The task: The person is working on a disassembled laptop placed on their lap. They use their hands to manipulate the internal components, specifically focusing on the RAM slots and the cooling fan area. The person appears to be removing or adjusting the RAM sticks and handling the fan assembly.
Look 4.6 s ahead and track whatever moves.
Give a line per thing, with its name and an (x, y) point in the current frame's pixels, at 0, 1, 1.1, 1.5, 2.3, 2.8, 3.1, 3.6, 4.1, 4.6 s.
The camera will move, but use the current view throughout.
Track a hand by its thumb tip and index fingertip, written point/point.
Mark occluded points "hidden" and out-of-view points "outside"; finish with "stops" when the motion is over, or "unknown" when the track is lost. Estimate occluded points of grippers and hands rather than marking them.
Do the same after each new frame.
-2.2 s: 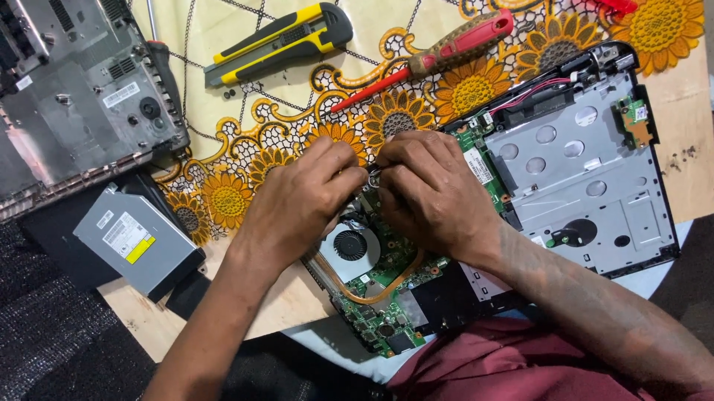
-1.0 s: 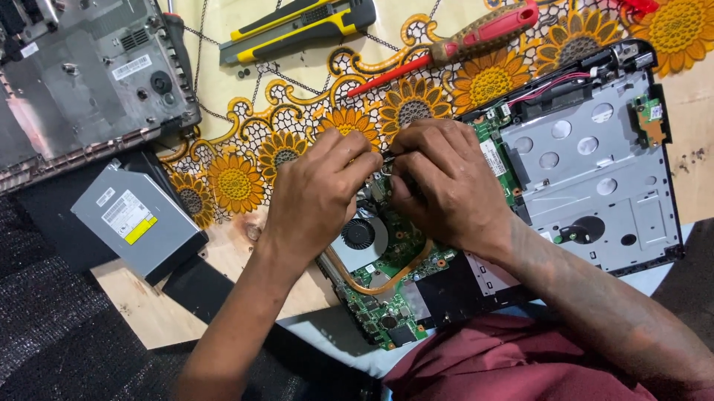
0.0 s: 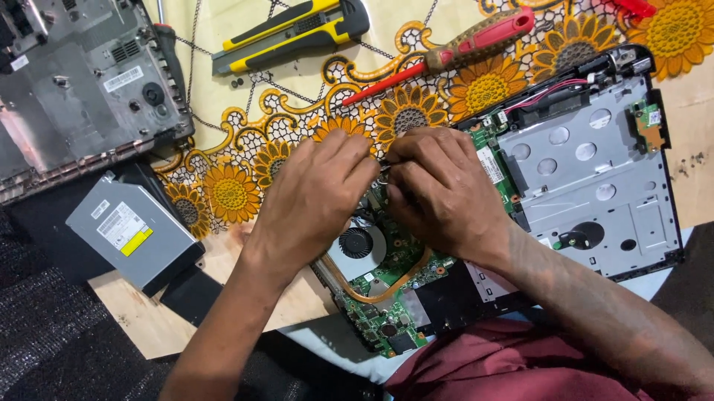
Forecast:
left hand: (356, 168)/(360, 177) (366, 185)/(366, 170) (365, 182)/(368, 179) (358, 179)/(365, 175) (352, 188)/(364, 176) (345, 178)/(358, 175) (363, 167)/(361, 177) (376, 177)/(365, 176) (365, 181)/(368, 174) (359, 180)/(370, 174)

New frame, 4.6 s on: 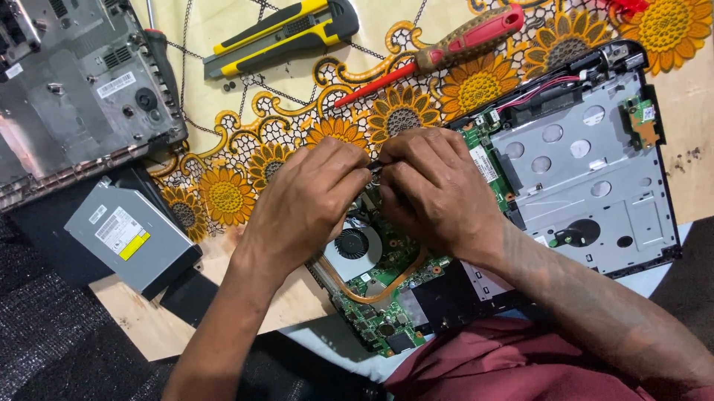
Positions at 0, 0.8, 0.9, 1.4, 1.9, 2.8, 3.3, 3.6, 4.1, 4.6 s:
thin laptop cable with small connector: (375, 172) (376, 171) (375, 172) (374, 175) (367, 185) (367, 188) (376, 181) stops
left hand: (353, 181)/(365, 174) (352, 179)/(369, 175) (347, 185)/(368, 174) (365, 192)/(367, 187) (343, 201)/(351, 185) (369, 204)/(371, 196) (371, 194)/(371, 185) (371, 192)/(372, 184) (370, 191)/(373, 184) (371, 209)/(376, 192)
right hand: (384, 174)/(389, 178) (384, 176)/(388, 177) (386, 175)/(390, 179) (383, 176)/(390, 179) (386, 193)/(392, 188) (382, 188)/(378, 180) (396, 167)/(393, 159) (397, 166)/(394, 159) (396, 166)/(394, 159) (395, 168)/(387, 158)

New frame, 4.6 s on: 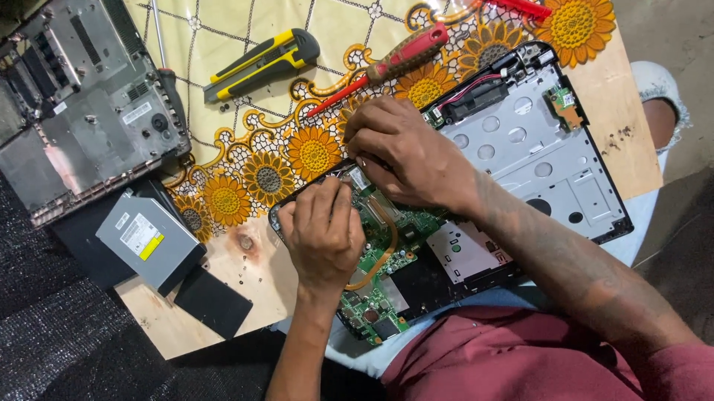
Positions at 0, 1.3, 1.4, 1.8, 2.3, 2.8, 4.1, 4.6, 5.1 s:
right hand: (357, 160)/(352, 153) (360, 162)/(355, 155) (358, 163)/(354, 156) (360, 162)/(356, 154) (358, 165)/(354, 158) (357, 165)/(355, 158) (359, 171)/(352, 163) (360, 182)/(353, 169) (357, 185)/(348, 170)

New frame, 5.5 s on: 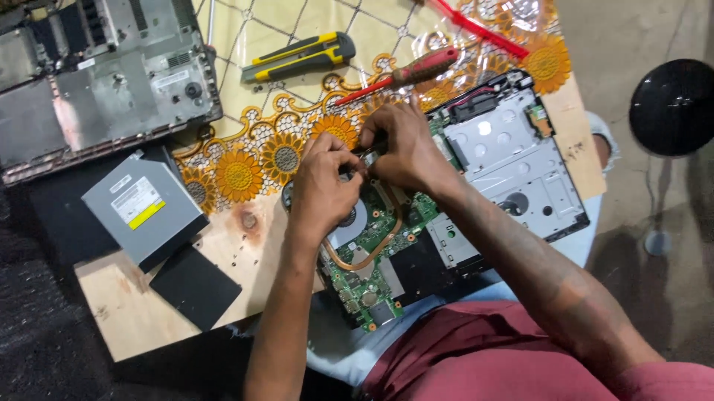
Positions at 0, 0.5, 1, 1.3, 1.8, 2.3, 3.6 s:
left hand: (359, 175)/(358, 174) (356, 176)/(357, 176) (348, 167)/(356, 161) (356, 164)/(362, 170) (358, 163)/(360, 161) (356, 161)/(357, 159) (357, 166)/(358, 162)
right hand: (375, 167)/(369, 149) (375, 171)/(372, 145) (382, 165)/(378, 146) (379, 157)/(372, 148) (367, 155)/(361, 151) (372, 157)/(374, 155) (371, 161)/(369, 161)

